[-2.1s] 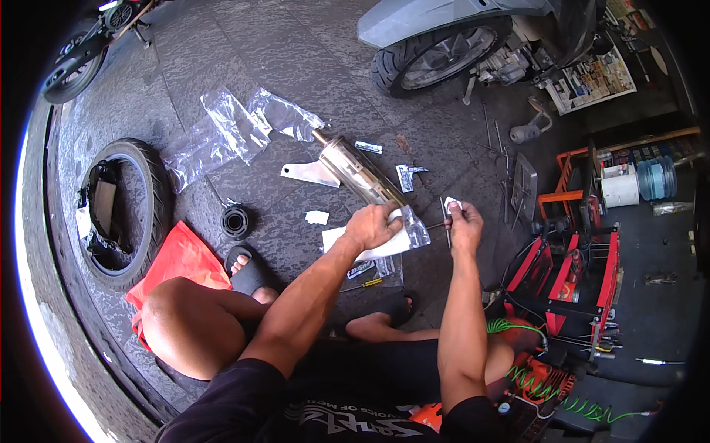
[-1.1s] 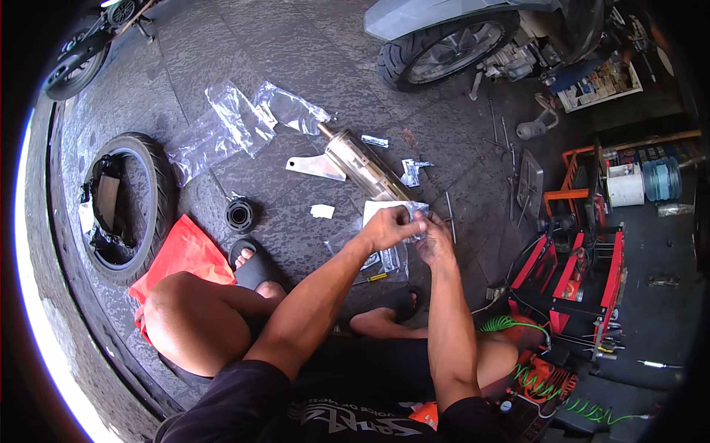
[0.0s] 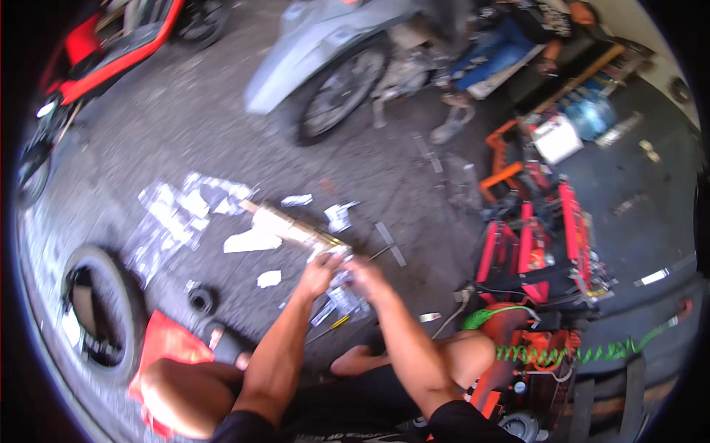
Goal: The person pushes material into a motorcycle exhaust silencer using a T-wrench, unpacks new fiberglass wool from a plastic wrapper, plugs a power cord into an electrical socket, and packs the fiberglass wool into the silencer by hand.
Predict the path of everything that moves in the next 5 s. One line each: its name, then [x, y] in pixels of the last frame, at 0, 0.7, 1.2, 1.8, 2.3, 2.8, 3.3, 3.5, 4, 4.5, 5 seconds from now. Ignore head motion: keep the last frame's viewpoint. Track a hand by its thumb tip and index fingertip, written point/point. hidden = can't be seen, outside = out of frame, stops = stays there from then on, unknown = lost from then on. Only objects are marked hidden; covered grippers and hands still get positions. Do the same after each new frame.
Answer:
white fiberglass wool in clear plastic wrapper: [336, 262] [338, 260] [341, 261] [343, 271] [359, 269] [350, 266] [354, 257] [348, 259] [328, 286] [337, 281] [337, 281]
left hand: [339, 253]/[340, 259] [343, 258]/[352, 261] [336, 251]/[335, 254] [345, 256]/[343, 258] [358, 267]/[348, 266] [364, 285]/[343, 239] [365, 275]/[356, 230] [354, 277]/[347, 233] [334, 304]/[319, 268] [379, 286]/[378, 283] [352, 238]/[350, 237]
right hand: [346, 259]/[338, 259] [346, 258]/[345, 263] [361, 252]/[365, 258] [350, 260]/[355, 254] [376, 251]/[381, 251] [376, 246]/[377, 246] [398, 244]/[390, 245] [376, 249]/[366, 240] [398, 268]/[394, 264] [384, 299]/[383, 305] [455, 301]/[465, 306]

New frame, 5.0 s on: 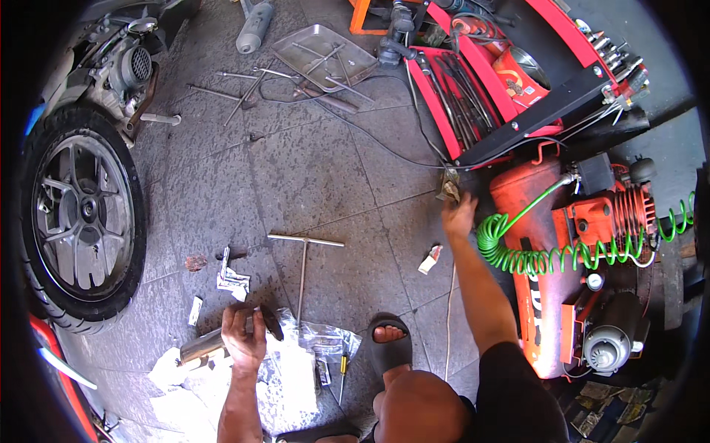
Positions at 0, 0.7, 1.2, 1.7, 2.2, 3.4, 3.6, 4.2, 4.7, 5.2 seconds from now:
left hand: [255, 312]/[253, 312] [223, 279]/[219, 277] [171, 436]/[166, 435] outside [121, 102]/[118, 134] outside outside outside unknown
right hand: [446, 197]/[462, 192] [446, 187]/[453, 174] [466, 343]/[470, 341] [511, 206]/[516, 201] [481, 44]/[490, 50] [404, 7]/[411, 20] outside/[390, 3] outside outside outside

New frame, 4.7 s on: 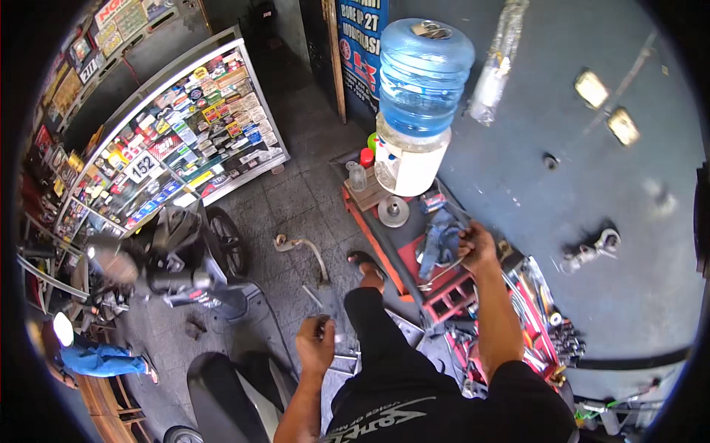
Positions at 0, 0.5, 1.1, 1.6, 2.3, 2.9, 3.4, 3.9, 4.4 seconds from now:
white power cord with plug: [453, 264] [455, 337] [435, 348] [428, 329] [413, 324] [425, 322] stops
black power cord: [433, 377] [433, 377] [433, 377] [433, 377] [433, 377] [433, 377] [428, 375] [416, 383] [421, 382]
left hand: [331, 323]/[328, 319] [433, 387]/[420, 371] [424, 382]/[422, 383] [422, 362]/[419, 359] [418, 340]/[418, 337] [421, 350]/[422, 346] stops
right hand: [469, 220]/[468, 230] [444, 350]/[441, 349] [437, 383]/[435, 379] [452, 394]/[469, 385] [437, 378]/[447, 373] [449, 391]/[453, 388] [455, 381]/[458, 382] [455, 389]/[451, 392] [445, 378]/[443, 385]

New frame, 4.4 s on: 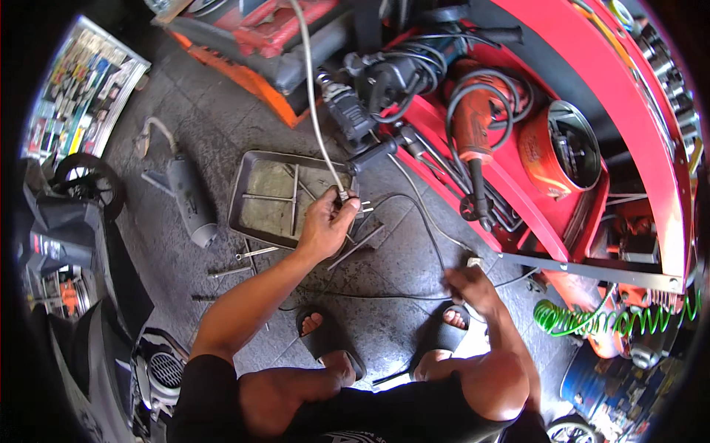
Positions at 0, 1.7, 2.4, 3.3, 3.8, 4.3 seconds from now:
white power cord with plug: [316, 127] [355, 48] [304, 119] [340, 145] outside outside
beige power socket strip: [472, 271] [416, 197] [454, 249] [469, 278] stops
black power cord: [394, 297] [394, 297] [394, 297] [400, 297] [435, 320] [374, 304]
thin gray power cord: [424, 208] [390, 166] [389, 190] [411, 214] stops
left hand: [354, 202]/[353, 202] [374, 110]/[337, 119] [322, 173]/[322, 168] [363, 197]/[359, 193] [392, 281]/[399, 268] [458, 382]/[489, 319]
right hand: [447, 271]/[448, 290] [399, 195]/[413, 183] [443, 247]/[446, 232] [485, 284]/[482, 290] [540, 296]/[524, 300] [451, 312]/[446, 307]

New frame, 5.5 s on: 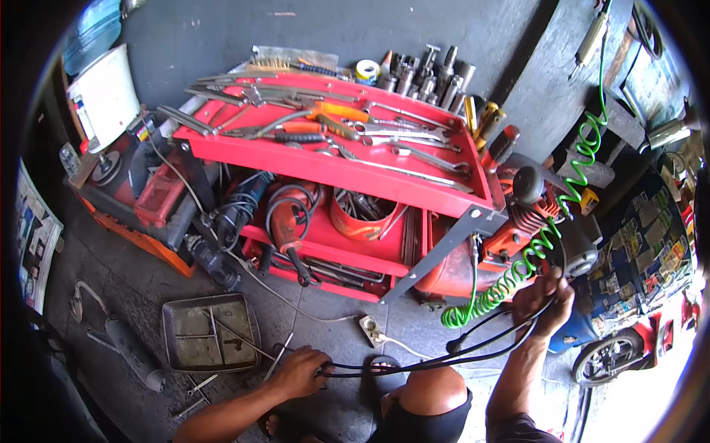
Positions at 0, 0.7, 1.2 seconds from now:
black power cord: [433, 363] outside [338, 52]
left hand: [327, 373]/[325, 364] [184, 150]/[167, 140] [219, 67]/[198, 58]
right hand: [566, 279]/[552, 285] [565, 70]/[551, 85] [446, 57]/[445, 56]

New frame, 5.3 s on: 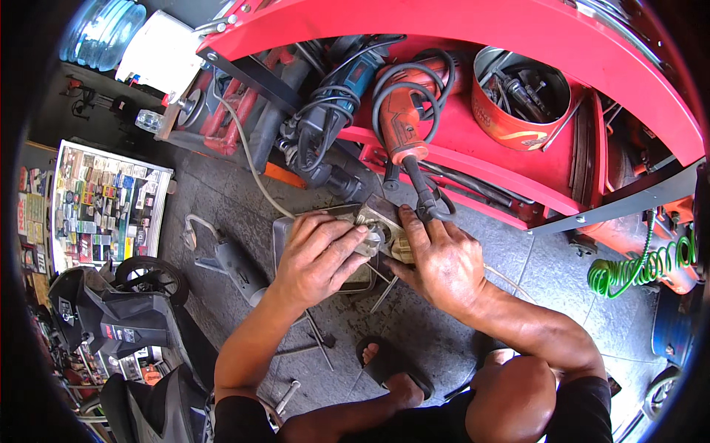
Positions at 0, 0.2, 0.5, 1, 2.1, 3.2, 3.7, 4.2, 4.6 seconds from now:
white power cord with plug: [257, 177] [257, 176] [256, 175] [257, 177] [248, 175] [301, 99] [309, 106] [325, 70] [332, 99]
beige power socket strip: [387, 237] [389, 235] [391, 236] [393, 237] [384, 234] [419, 158] [409, 172] [435, 122] [450, 122]
thin gray power cord: hidden hidden hidden hidden hidden [367, 161] [415, 164] [377, 142] [395, 139]
left hand: [361, 258]/[364, 228] [359, 257]/[363, 227] [355, 253]/[356, 225] [359, 247]/[353, 221] [374, 259]/[349, 227] [311, 157]/[333, 158] [411, 185]/[403, 176] [344, 174]/[343, 171] [372, 178]/[371, 181]
right hand: [400, 265]/[409, 207] [399, 265]/[408, 208] [392, 266]/[406, 210] [388, 270]/[406, 212] [388, 267]/[409, 210] [461, 175]/[474, 134] [460, 176]/[468, 137] [473, 145]/[481, 102] [475, 146]/[489, 99]

